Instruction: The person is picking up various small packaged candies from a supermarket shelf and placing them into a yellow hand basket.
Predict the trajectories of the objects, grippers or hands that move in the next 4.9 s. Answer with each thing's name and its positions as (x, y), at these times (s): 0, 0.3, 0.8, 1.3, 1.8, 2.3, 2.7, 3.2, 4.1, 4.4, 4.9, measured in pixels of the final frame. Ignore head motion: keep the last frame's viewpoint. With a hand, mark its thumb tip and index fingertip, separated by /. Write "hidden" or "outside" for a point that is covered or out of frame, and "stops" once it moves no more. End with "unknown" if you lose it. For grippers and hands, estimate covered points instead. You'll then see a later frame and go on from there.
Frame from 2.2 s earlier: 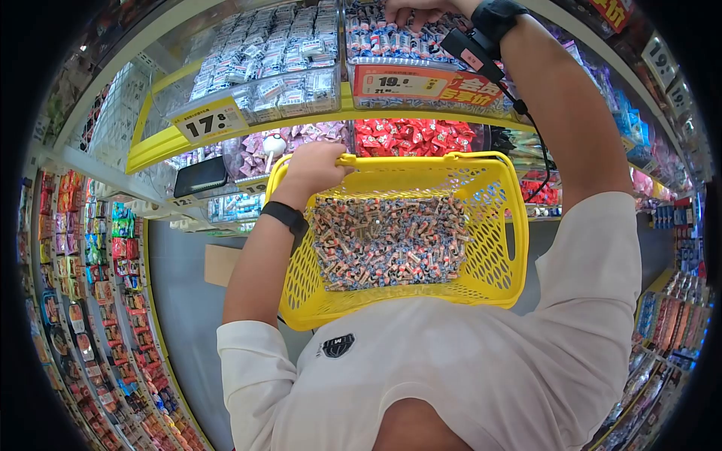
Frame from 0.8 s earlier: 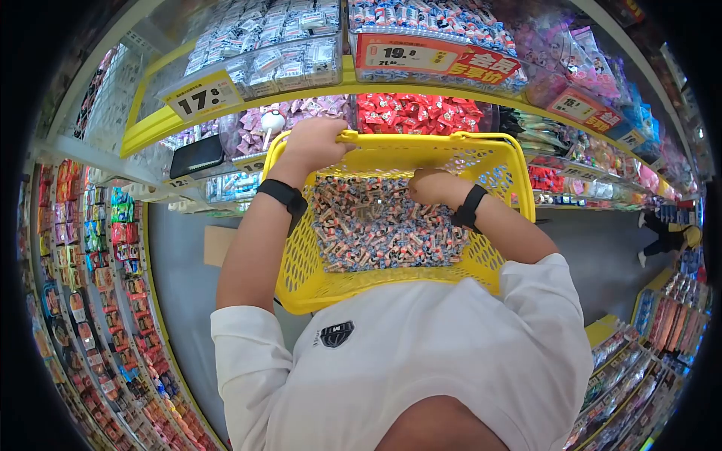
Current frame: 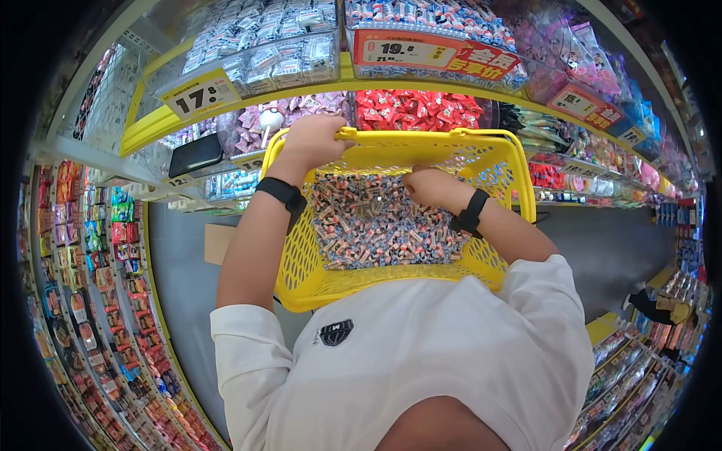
handful of blue-white wrapped candies: hidden (413, 179) (455, 85) outside outside hidden hidden hidden hidden hidden hidden
right hand: (414, 192)/(412, 189) (414, 184)/(410, 182) (453, 80)/(442, 77) outside outside outside outside (437, 114)/(446, 114) (408, 206)/(409, 205) (407, 198)/(406, 197) (407, 161)/(400, 157)

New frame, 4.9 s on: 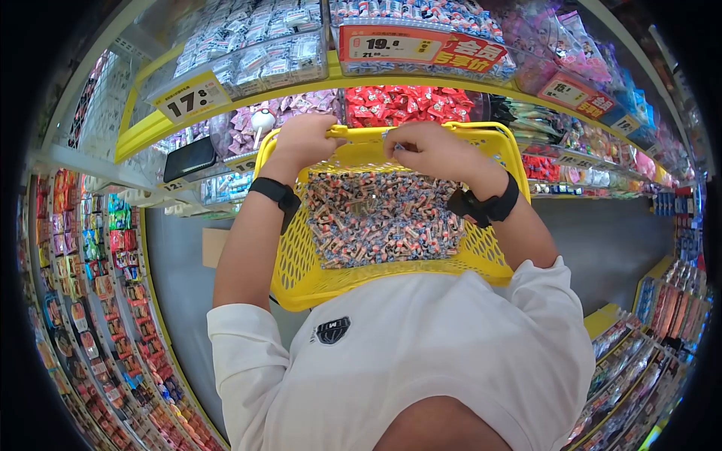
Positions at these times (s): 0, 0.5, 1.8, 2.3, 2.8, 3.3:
handful of blue-white wrapped candies: (395, 144) (436, 36) hidden hidden hidden hidden
right hand: (398, 156)/(391, 153) (436, 23)/(428, 27) outside outside outside outside

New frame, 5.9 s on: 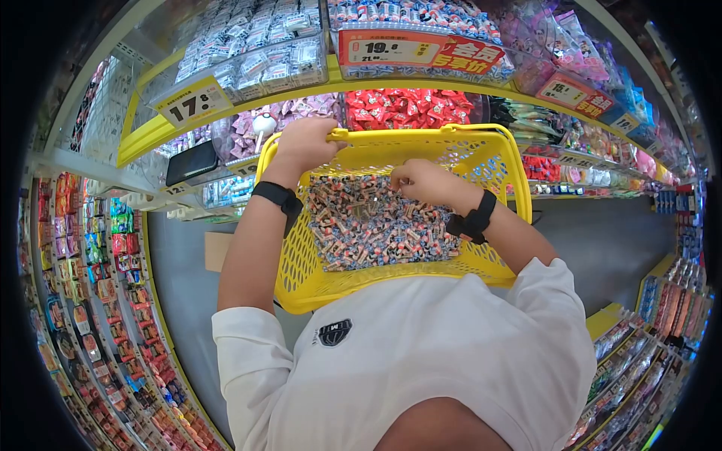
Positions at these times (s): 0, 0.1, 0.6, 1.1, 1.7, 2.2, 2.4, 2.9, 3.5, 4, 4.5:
handful of blue-white wrapped candies: (400, 185) (404, 171) (427, 104) (449, 13) outside outside hidden hidden hidden hidden hidden
right hand: (403, 187)/(398, 185) (403, 178)/(397, 176) (428, 106)/(418, 100) outside/(435, 1) outside outside outside outside (445, 82)/(455, 84) (406, 179)/(407, 178) (403, 205)/(402, 201)

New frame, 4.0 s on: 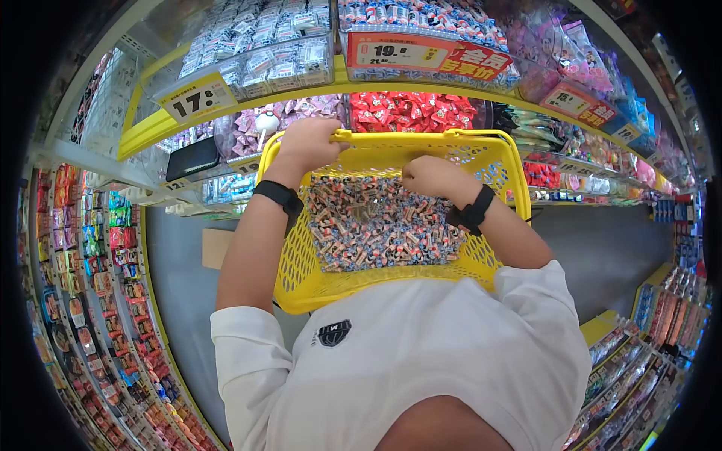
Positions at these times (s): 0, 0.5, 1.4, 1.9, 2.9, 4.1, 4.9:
handful of blue-white wrapped candies: hidden hidden (403, 178) (431, 115) hidden hidden hidden
right hand: (407, 182)/(409, 181) (403, 207)/(402, 204) (410, 179)/(401, 180) (437, 122)/(423, 113) outside outside (413, 172)/(415, 170)

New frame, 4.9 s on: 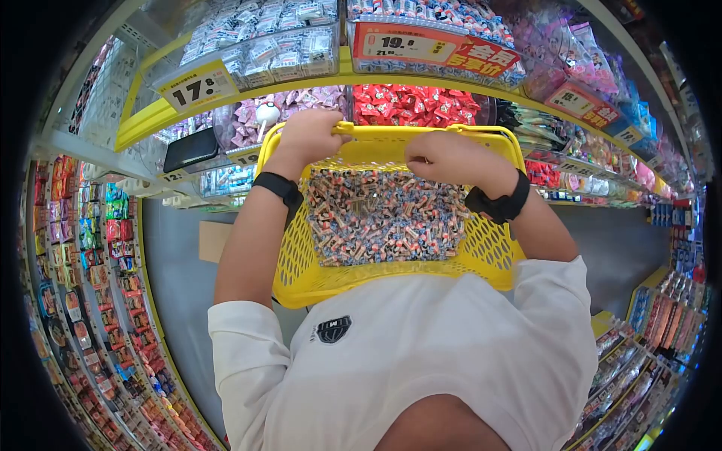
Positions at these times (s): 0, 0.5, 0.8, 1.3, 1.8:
right hand: (415, 167)/(417, 165) (411, 197)/(415, 195) (415, 199)/(417, 197) (410, 187)/(409, 185) (413, 177)/(406, 174)

